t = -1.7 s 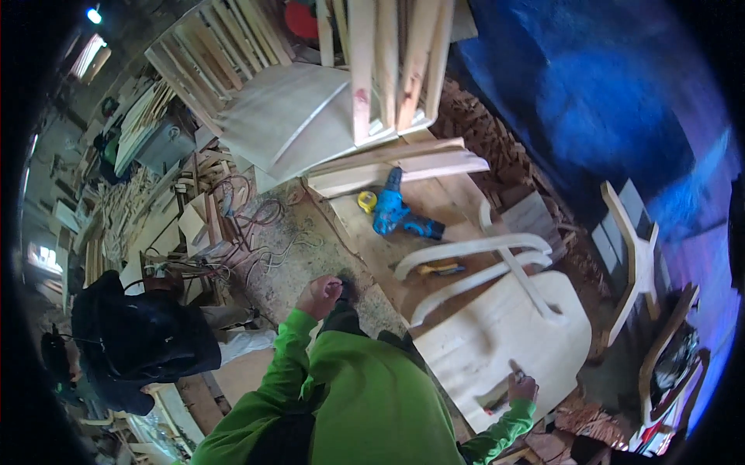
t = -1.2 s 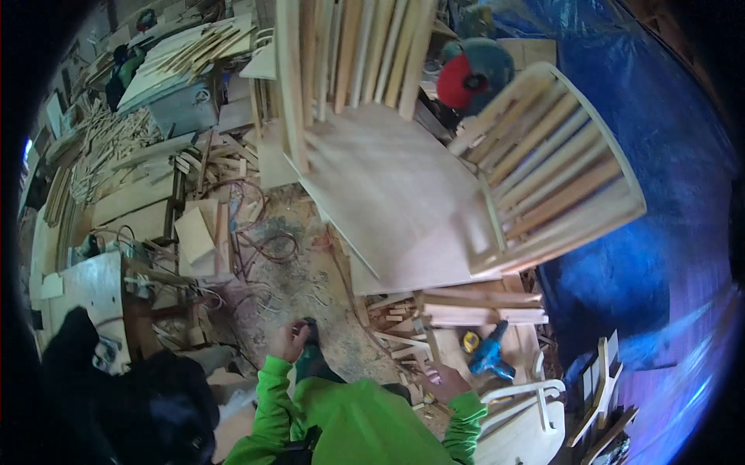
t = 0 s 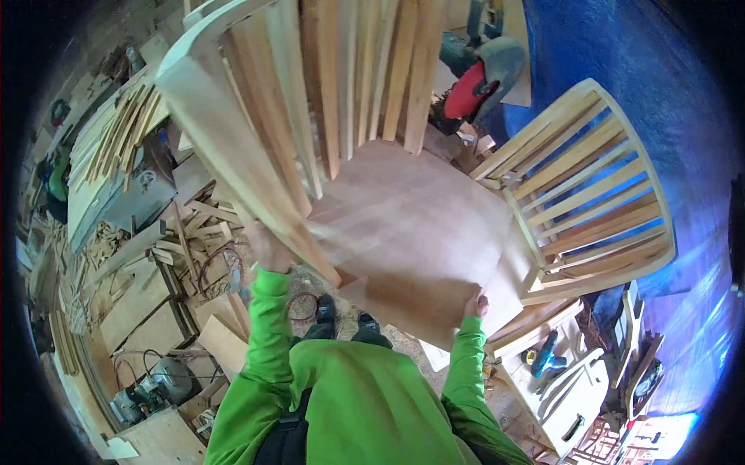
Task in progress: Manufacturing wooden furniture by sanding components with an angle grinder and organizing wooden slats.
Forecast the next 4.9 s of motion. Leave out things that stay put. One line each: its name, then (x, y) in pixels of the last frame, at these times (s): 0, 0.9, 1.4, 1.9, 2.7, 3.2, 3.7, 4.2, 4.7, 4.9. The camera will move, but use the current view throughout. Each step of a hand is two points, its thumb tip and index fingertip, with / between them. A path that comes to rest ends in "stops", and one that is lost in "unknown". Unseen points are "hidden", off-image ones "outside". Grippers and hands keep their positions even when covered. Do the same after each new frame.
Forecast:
wooden chair seat with slatted backrest: (361, 169) (378, 155) (365, 158) (364, 160) (355, 171) (339, 168) (357, 185) (372, 171) (397, 189) (429, 194)
left hand: (256, 219)/(260, 196) (277, 209)/(280, 192) (258, 222)/(270, 201) (235, 206)/(258, 186) (196, 259)/(191, 221) (231, 185)/(186, 183) (289, 234)/(224, 233) (319, 260)/(264, 258) (360, 246)/(292, 230) (294, 311)/(273, 292)
right hand: (479, 286)/(474, 296) (486, 282)/(480, 296) (482, 291)/(474, 303) (473, 294)/(468, 299) (464, 292)/(457, 300) (459, 290)/(453, 298) (488, 312)/(482, 312) (491, 289)/(491, 299) (477, 309)/(489, 315) (376, 339)/(387, 337)

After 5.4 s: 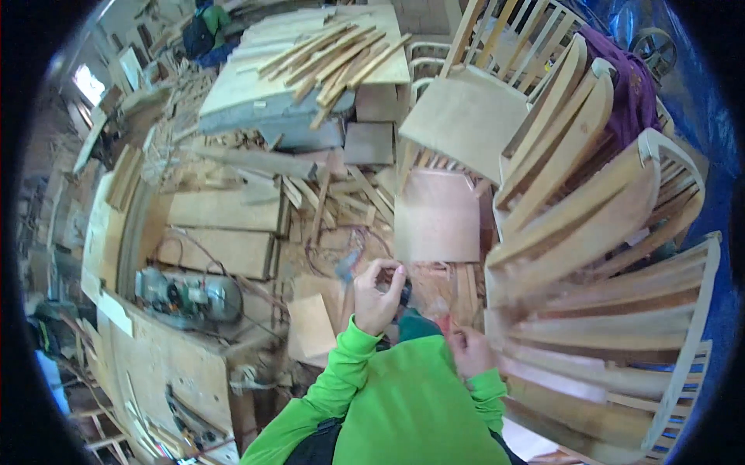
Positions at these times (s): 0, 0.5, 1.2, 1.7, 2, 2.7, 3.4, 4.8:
large bundle of tan wooden slats: (349, 72) (349, 72) (349, 72) (349, 72) (349, 72) (349, 72) (349, 72) (364, 81)
left hand: (399, 268)/(398, 269) (346, 138)/(346, 142) (282, 107)/(282, 112) (268, 110)/(274, 117) (275, 199)/(280, 211) (332, 255)/(333, 263) (317, 282)/(318, 294) (249, 194)/(251, 196)
right hand: (451, 337)/(456, 330) (459, 245)/(463, 245) (416, 141)/(444, 128) unknown

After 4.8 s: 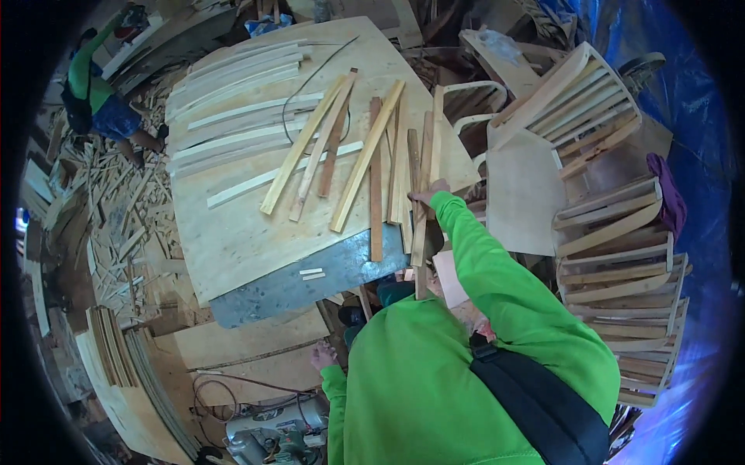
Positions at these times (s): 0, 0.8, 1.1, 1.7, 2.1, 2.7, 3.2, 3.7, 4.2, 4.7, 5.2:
small bundle of yellow and brown slats: (314, 142) (314, 142) (314, 142) (314, 140) (319, 137) (329, 148) (344, 188) (372, 200) (267, 265) (238, 258) (228, 247)
large bundle of tan wooden slats: (417, 180) (419, 201) (410, 186) (401, 159) (394, 156) (393, 153) (397, 145) stops
thin black cord: (300, 87) (300, 87) (300, 87) (300, 87) (300, 87) (300, 87) (300, 87) (300, 87) (285, 116) (340, 97) (365, 100)
single white wooden slat: (250, 185) (250, 185) (250, 185) (250, 185) (250, 185) (250, 185) (250, 185) (250, 185) (250, 185) (250, 185) (266, 179)
yellowish wooden slat: (436, 145) (431, 178) (423, 170) (411, 148) (411, 135) (409, 134) (420, 135) stops
left hand: (316, 343)/(317, 343) (375, 301)/(372, 297) (406, 294)/(394, 281) (304, 185)/(284, 177) (330, 177)/(306, 183) (351, 192)/(327, 180) (352, 273)/(328, 252) (386, 280)/(352, 254) (323, 314)/(297, 314) (273, 281)/(250, 289) (251, 246)/(221, 259)
right hand: (409, 195)/(438, 184) (405, 237)/(430, 234) (394, 229)/(419, 223) (390, 200)/(411, 192) (381, 193)/(408, 183) (384, 190)/(407, 185) (379, 176)/(382, 173) (361, 205)/(360, 204) (313, 178)/(316, 165) (387, 96)/(393, 97) (315, 171)/(313, 156)

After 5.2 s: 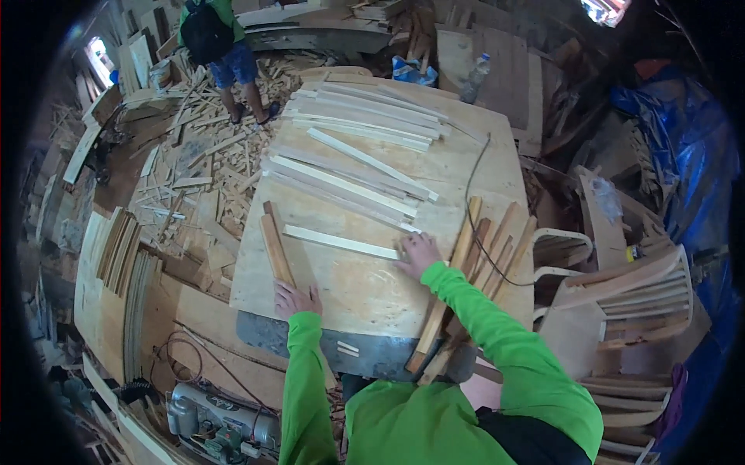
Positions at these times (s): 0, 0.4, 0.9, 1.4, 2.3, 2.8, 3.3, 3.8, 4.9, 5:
small bundle of yellow and brown slats: (285, 273) (284, 270) (288, 280) (287, 293) (290, 297) (285, 297) (287, 299) stops
large bundle of tan wooden slats: (483, 267) (483, 267) (483, 267) (483, 267) (483, 267) (483, 267) (483, 267) (467, 281) (465, 321) (466, 331)
single white wooden slat: (355, 245) (351, 195) (353, 159) stops
group of pale wooden slats: (346, 184) (344, 171) (345, 140) stops
yellowish wooden slat: (506, 272) (506, 272) (506, 272) (506, 272) (490, 315) (451, 329) (298, 302) (296, 311) stops
pair of brown wooden slats: (452, 297) (452, 297) (452, 297) (452, 297) (452, 297) (452, 297) (452, 297) (452, 297) (446, 277) (439, 281)
left hand: (308, 287)/(274, 282) (309, 295)/(275, 287) (307, 299)/(274, 290) (290, 288)/(269, 276) (296, 333)/(285, 325) (291, 336)/(274, 330) (293, 338)/(294, 338) (319, 347)/(300, 347) (420, 324)/(408, 309) (410, 331)/(400, 320)
right hand: (401, 260)/(406, 244) (375, 207)/(376, 199) (373, 175)/(376, 165) (474, 315)/(482, 313) (469, 349)/(473, 342) (428, 395)/(433, 392) (317, 354)/(329, 345) (427, 324)/(443, 318) (441, 365)/(464, 357) (444, 367)/(466, 358)

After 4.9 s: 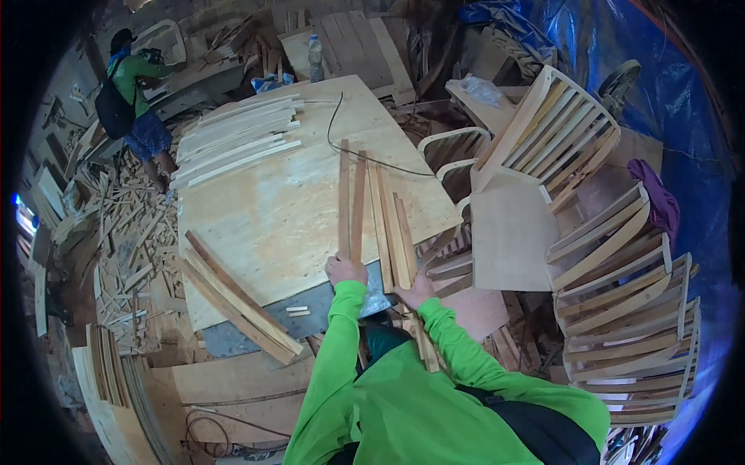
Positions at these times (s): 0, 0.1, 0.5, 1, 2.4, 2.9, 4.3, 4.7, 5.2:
large bundle of tan wooden slats: (398, 244) (402, 251) (356, 265) (293, 270) (274, 280) (283, 283) (278, 280) (270, 272) (264, 271)
pair of brown wooden slats: (350, 209) (347, 216) (304, 277) (271, 286) (267, 286) (267, 286) (264, 283) (264, 276) (260, 273)
light tan wooden slat: (380, 227) (380, 227) (380, 227) (380, 227) (380, 227) (384, 215) (274, 285) (261, 278) (256, 277)
left hand: (356, 264)/(337, 255) (351, 275)/(336, 269) (345, 338)/(320, 337) (312, 331)/(295, 330) (290, 363)/(279, 361) (287, 364)/(280, 364) (295, 303)/(290, 305) (288, 324)/(262, 334) (286, 315)/(246, 332)
right hand: (395, 289)/(416, 274) (397, 287)/(415, 271) (364, 302)/(380, 281) (328, 306)/(332, 280) (285, 288)/(289, 274) (395, 252)/(404, 251) (312, 307)/(317, 285) (306, 320)/(316, 292) (305, 322)/(313, 287)

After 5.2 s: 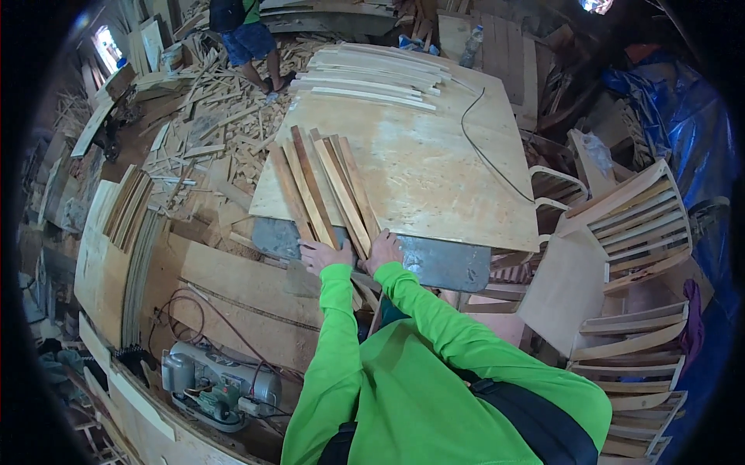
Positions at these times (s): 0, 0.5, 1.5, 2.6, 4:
small bundle of yellow and brown slats: (309, 200) (309, 198) (301, 199) (311, 200) (393, 112)
large bundle of tan wooden slats: (349, 198) (388, 208) (374, 90) stops
yellowish wooden slat: (311, 203) (311, 197) (303, 197) (313, 197) (393, 112)
pair of brown wooden slats: (347, 198) (388, 207) (374, 89) stops
light tan wooden slat: (343, 198) (380, 203) (370, 94) stops
left hand: (346, 247)/(299, 242) (335, 247)/(296, 242) (330, 257)/(297, 259) (343, 235)/(307, 232) (359, 174)/(358, 181)
right hand: (361, 263)/(386, 236) (394, 253)/(396, 242) (415, 108)/(419, 91) (479, 281)/(485, 278) (462, 331)/(465, 335)

